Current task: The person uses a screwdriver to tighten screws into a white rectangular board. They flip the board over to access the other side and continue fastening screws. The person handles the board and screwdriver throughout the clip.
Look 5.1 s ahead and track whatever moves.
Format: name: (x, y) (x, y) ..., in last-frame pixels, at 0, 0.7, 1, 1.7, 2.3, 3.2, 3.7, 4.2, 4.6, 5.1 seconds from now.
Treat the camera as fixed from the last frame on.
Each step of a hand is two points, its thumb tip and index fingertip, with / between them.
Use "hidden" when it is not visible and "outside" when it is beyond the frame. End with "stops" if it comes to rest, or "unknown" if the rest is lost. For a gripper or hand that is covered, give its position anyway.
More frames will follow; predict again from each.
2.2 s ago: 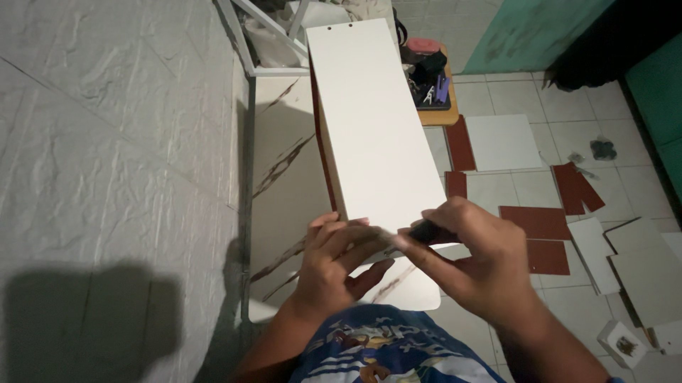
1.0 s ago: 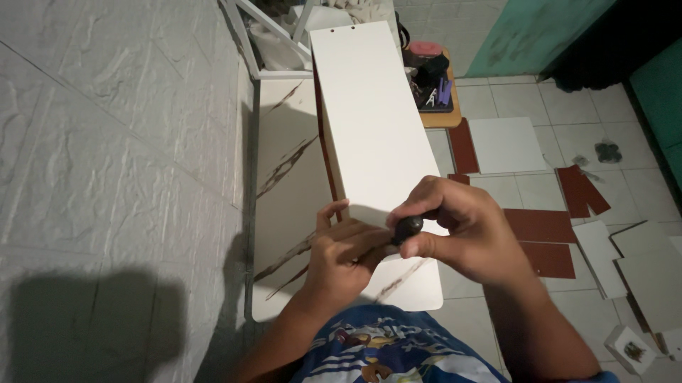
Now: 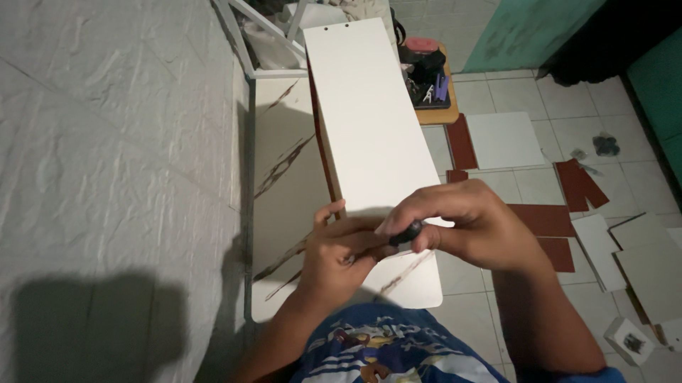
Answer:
white and red-brown drawer assembly: (372, 133) (371, 131) (373, 127) (367, 128) (372, 129) (373, 127) (376, 130) (372, 145) (338, 184) (338, 172)
black-handled screwdriver: (405, 233) (464, 207) (445, 217) (437, 220) (429, 214) (437, 230) (523, 164) (437, 192) (418, 200) (424, 106)
left hand: (388, 251)/(387, 242) (387, 259)/(386, 257) (385, 257)/(378, 257) (395, 242)/(403, 227) (419, 236)/(410, 235) (419, 244)/(417, 231) (413, 256)/(415, 235) (382, 275)/(370, 237) (298, 296)/(239, 271) (285, 273)/(217, 252)
right hand: (413, 245)/(399, 228) (464, 220)/(461, 182) (443, 229)/(437, 196) (434, 239)/(437, 214) (443, 219)/(410, 195) (444, 248)/(429, 220) (536, 150)/(518, 142) (413, 177)/(411, 184) (402, 197)/(401, 202) (425, 66)/(408, 66)

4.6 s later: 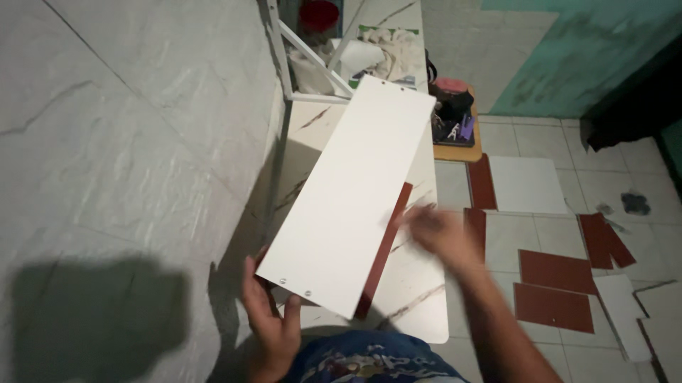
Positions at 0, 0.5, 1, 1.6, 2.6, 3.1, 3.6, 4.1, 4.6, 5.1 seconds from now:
white and red-brown drawer assembly: (350, 194) (352, 183) (357, 176) (359, 167) (365, 134) (367, 131) stops
black-handled screwdriver: (423, 221) (443, 136) (504, 166) (508, 217) (436, 246) (434, 248) (434, 250) (433, 249) (433, 239) (436, 240)
left hand: (296, 289)/(248, 257) (288, 264)/(232, 236) (228, 171)/(230, 156) (245, 134)/(214, 121) (347, 226)/(313, 185) (374, 233)/(346, 198) (375, 227)/(344, 189) (378, 226)/(346, 185) (383, 235)/(352, 189) (383, 227)/(356, 186)
right hand: (408, 216)/(407, 222) (447, 100)/(432, 99) (503, 144)/(477, 137) (496, 194)/(488, 182) (415, 238)/(414, 226) (413, 232)/(419, 225) (411, 236)/(414, 223) (411, 238)/(416, 211) (410, 236)/(413, 211) (412, 232)/(412, 222)

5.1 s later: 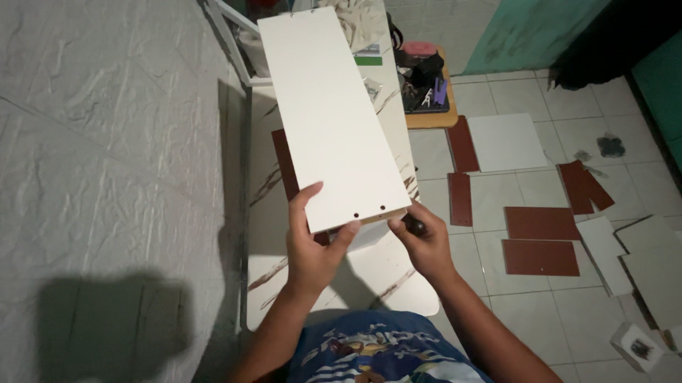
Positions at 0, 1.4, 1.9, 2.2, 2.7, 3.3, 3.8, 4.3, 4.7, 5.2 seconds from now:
white and red-brown drawer assembly: (325, 120) (344, 126) (356, 124) (358, 130) (348, 172) (338, 173) (319, 164) (312, 163) (307, 155) (316, 156)
black-handled screwdriver: (415, 226) (448, 214) (463, 195) (478, 184) (454, 221) (464, 214) (450, 205) stops
left hand: (355, 226)/(319, 187) (279, 99)/(240, 66) (290, 100)/(267, 73) (278, 97)/(271, 94) (253, 181)/(242, 179) (245, 190)/(238, 190) (237, 136)/(226, 127) (347, 219)/(311, 189) (332, 201)/(320, 183) (351, 208)/(334, 183)
right hand: (389, 222)/(387, 211) (427, 206)/(428, 188) (445, 185)/(442, 181) (463, 170)/(460, 160) (458, 208)/(455, 197) (460, 187)/(455, 174) (431, 204)/(437, 173) (427, 205)/(421, 195) (425, 210)/(418, 199) (425, 208)/(420, 201)

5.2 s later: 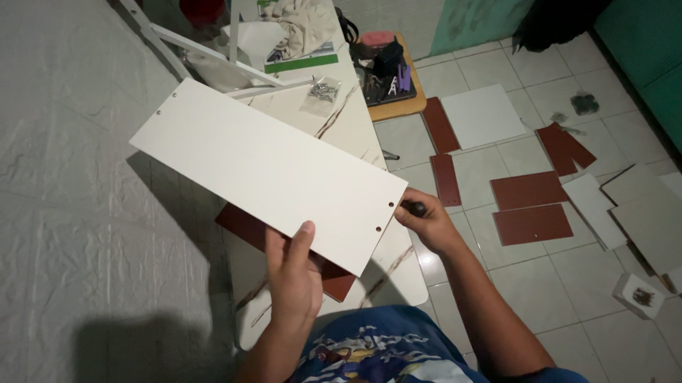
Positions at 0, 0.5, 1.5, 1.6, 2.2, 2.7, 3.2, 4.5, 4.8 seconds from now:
white and red-brown drawer assembly: (271, 178) (266, 182) (268, 182) (271, 178) (268, 175) (269, 175) (270, 176) (241, 165) (233, 168)
black-handled screwdriver: (415, 209) (415, 208) (414, 211) (414, 207) (415, 206) (415, 206) (416, 202) (361, 189) (333, 146)
left hand: (307, 228)/(291, 202) (304, 237)/(293, 214) (311, 238)/(291, 213) (310, 236)/(292, 211) (295, 229)/(287, 206) (301, 233)/(290, 209) (350, 267)/(319, 223) (343, 281)/(314, 232) (304, 292)/(293, 249)
right hand: (392, 211)/(387, 204) (395, 211)/(388, 205) (392, 212)/(385, 205) (394, 212)/(386, 204) (396, 209)/(388, 197) (394, 208)/(385, 198) (397, 214)/(385, 173) (340, 188)/(334, 174) (316, 148)/(314, 131)

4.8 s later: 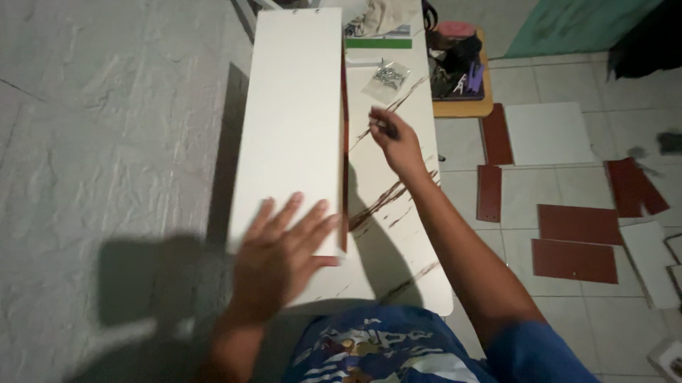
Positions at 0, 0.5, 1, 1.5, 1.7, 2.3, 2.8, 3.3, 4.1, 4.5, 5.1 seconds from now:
white and red-brown drawer assembly: (294, 128) (284, 124) (297, 132) (298, 143) (304, 138) (296, 134) (311, 122) (357, 83) outside stops
black-handled screwdriver: (387, 129) (367, 85) (368, 93) (367, 97) (375, 94) (410, 260) (429, 215) (443, 135) (462, 71) (448, 71) (427, 50)
left hand: (336, 262)/(334, 219) (293, 259)/(297, 222) (328, 265)/(322, 226) (337, 266)/(334, 235) (362, 288)/(343, 239) (329, 261)/(301, 217) (330, 253)/(304, 213) (342, 230)/(328, 188) (463, 36)/(459, 25) (442, 48)/(437, 51) (408, 60)/(405, 52)
right hand: (370, 127)/(371, 110) (351, 78)/(353, 55) (351, 71)/(349, 54) (351, 82)/(350, 56) (351, 91)/(357, 63) (379, 258)/(376, 222) (408, 206)/(399, 187) (428, 129)/(426, 128) (449, 68)/(449, 73) (436, 66)/(438, 67) (418, 52)/(413, 53)

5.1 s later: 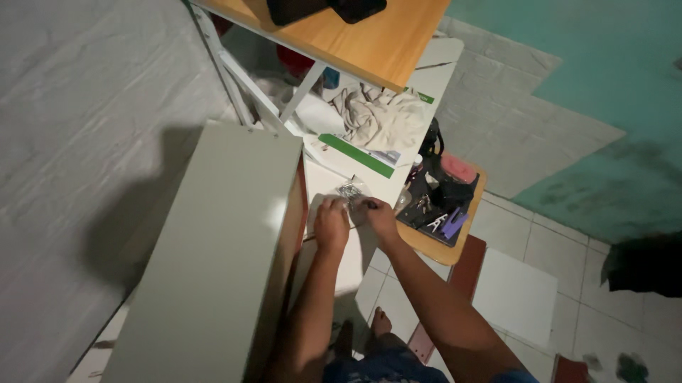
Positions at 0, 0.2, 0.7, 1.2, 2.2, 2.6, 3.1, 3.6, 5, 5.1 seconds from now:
white and red-brown drawer assembly: (213, 261) (213, 261) (213, 261) (213, 261) (213, 261) (213, 261) (213, 261) (213, 261) (122, 326) (116, 326)
black-handled screwdriver: (370, 205) (362, 207) (352, 209) (344, 208) (329, 224) (277, 278) (217, 328) outside outside outside
left hand: (345, 210)/(344, 200) (335, 209)/(341, 201) (335, 206)/(337, 200) (327, 206)/(326, 203) (313, 220)/(313, 215) (257, 266)/(260, 261) (190, 323)/(198, 311) outside (130, 377)/(138, 369) (131, 380)/(132, 372)
right hand: (359, 205)/(355, 201) (352, 208)/(347, 203) (344, 210)/(347, 198) (336, 210)/(338, 199) (315, 216)/(314, 221) (260, 270)/(260, 267) (197, 326)/(200, 327) outside outside outside

